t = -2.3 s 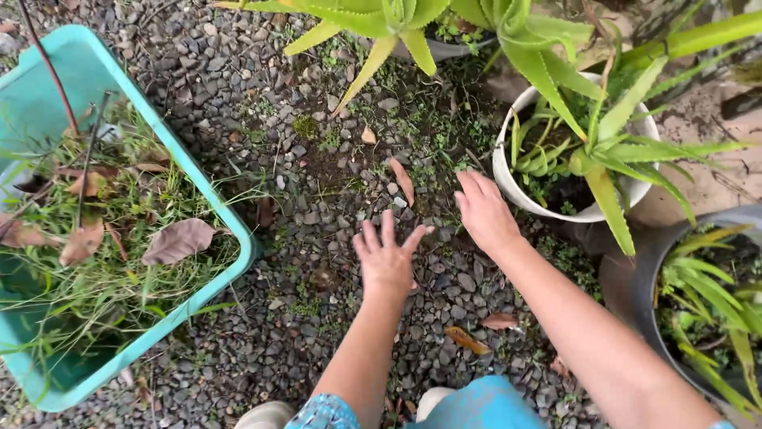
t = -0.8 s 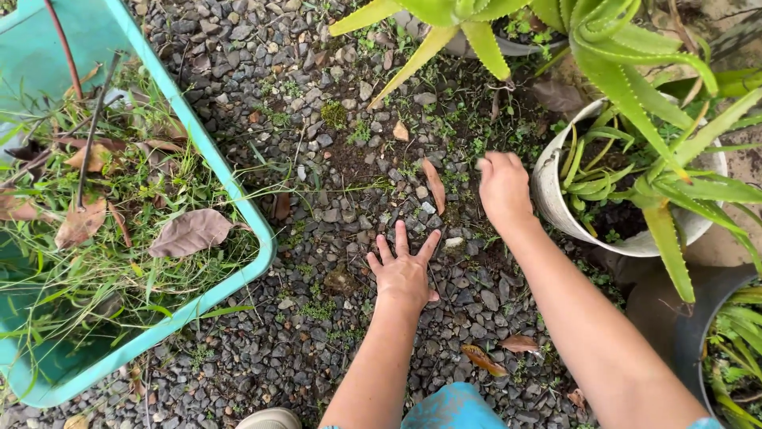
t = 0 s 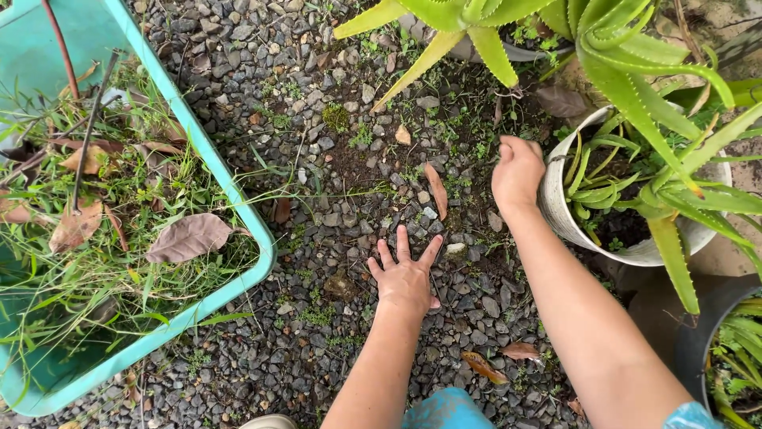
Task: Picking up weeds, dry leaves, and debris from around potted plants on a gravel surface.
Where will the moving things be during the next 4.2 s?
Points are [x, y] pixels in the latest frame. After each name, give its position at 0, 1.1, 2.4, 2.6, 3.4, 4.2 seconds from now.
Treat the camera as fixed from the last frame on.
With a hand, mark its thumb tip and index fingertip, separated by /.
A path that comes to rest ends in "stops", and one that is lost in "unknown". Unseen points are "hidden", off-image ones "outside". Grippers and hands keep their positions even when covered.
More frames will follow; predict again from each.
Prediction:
small bunch of green weeds: hidden hidden [486, 121] [465, 119] hidden hidden
right hand: [500, 149]/[501, 141] [497, 153]/[491, 152] [481, 124]/[477, 123] [453, 128]/[456, 125] [442, 138]/[446, 126] [452, 132]/[445, 121]

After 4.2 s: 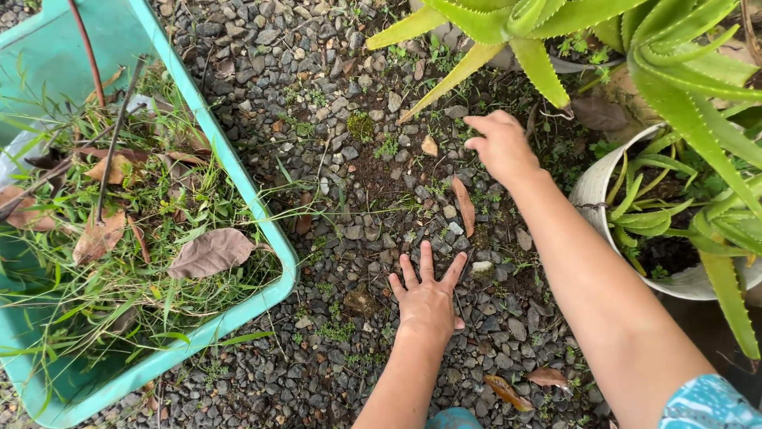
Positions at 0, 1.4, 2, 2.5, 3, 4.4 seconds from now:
long narrow brown dry leaf: [463, 206] [463, 206] [463, 206] [434, 219] [408, 230] [410, 241]
left hand: [460, 326]/[460, 254] [458, 322]/[458, 252] [459, 313]/[456, 247] [441, 241]/[449, 222] [437, 296]/[424, 249] [434, 300]/[423, 250]
right hand: [476, 140]/[469, 128] [484, 163]/[480, 162] [476, 204]/[472, 195] [496, 198]/[493, 189] [500, 190]/[497, 192] [523, 274]/[518, 257]

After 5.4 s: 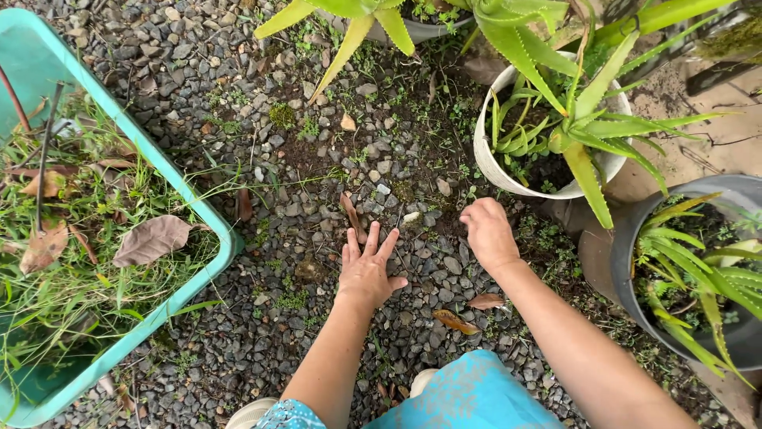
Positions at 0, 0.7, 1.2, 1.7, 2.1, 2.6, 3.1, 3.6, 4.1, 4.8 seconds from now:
long narrow brown dry leaf: [352, 216] [352, 216] [352, 216] [384, 202] outside stops
small bunch of green weeds: hidden hidden [531, 243] [518, 231] [527, 271] [521, 259] [515, 246] [151, 187] hidden hidden
left hand: [407, 282]/[394, 231] [404, 285]/[395, 232] [403, 284]/[394, 232] [424, 272]/[403, 225] [428, 276]/[413, 224] [431, 299]/[415, 245] [362, 292]/[330, 241] [312, 335]/[245, 273] [274, 337]/[239, 273] [197, 280]/[148, 237]
right hand: [461, 218]/[462, 218] [490, 223]/[489, 218] [529, 246]/[526, 241] [515, 230]/[518, 228] [538, 265]/[535, 264] [521, 273]/[534, 257] [509, 264]/[516, 249] [177, 234]/[184, 190] [441, 241]/[439, 214] [517, 281]/[510, 275]

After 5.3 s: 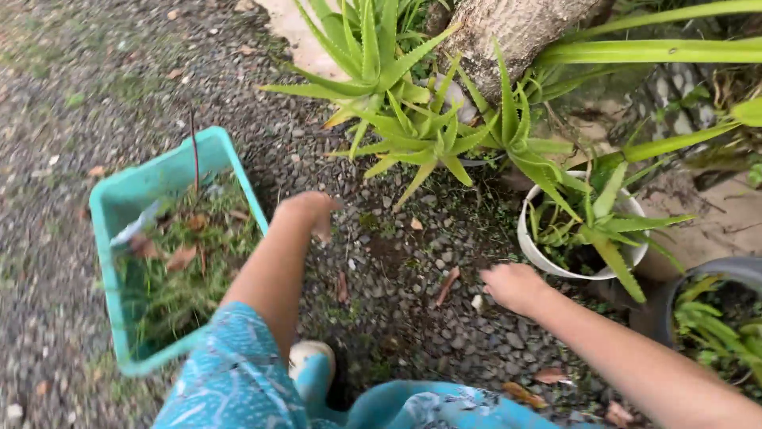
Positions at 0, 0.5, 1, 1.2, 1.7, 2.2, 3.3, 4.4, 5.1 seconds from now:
left hand: [331, 240]/[323, 212] [381, 247]/[372, 231] [396, 245]/[399, 239] [391, 247]/[383, 220] [358, 234]/[352, 209] [378, 246]/[389, 210] [377, 258]/[387, 220] [383, 262]/[394, 224] [406, 251]/[418, 223]
right hand: [491, 284]/[491, 285] [524, 306]/[515, 297] [468, 263]/[470, 260] [431, 244]/[440, 227] [421, 236]/[421, 236] [439, 237]/[438, 236] [450, 199]/[453, 199] [529, 258]/[529, 258] [520, 254]/[520, 253]

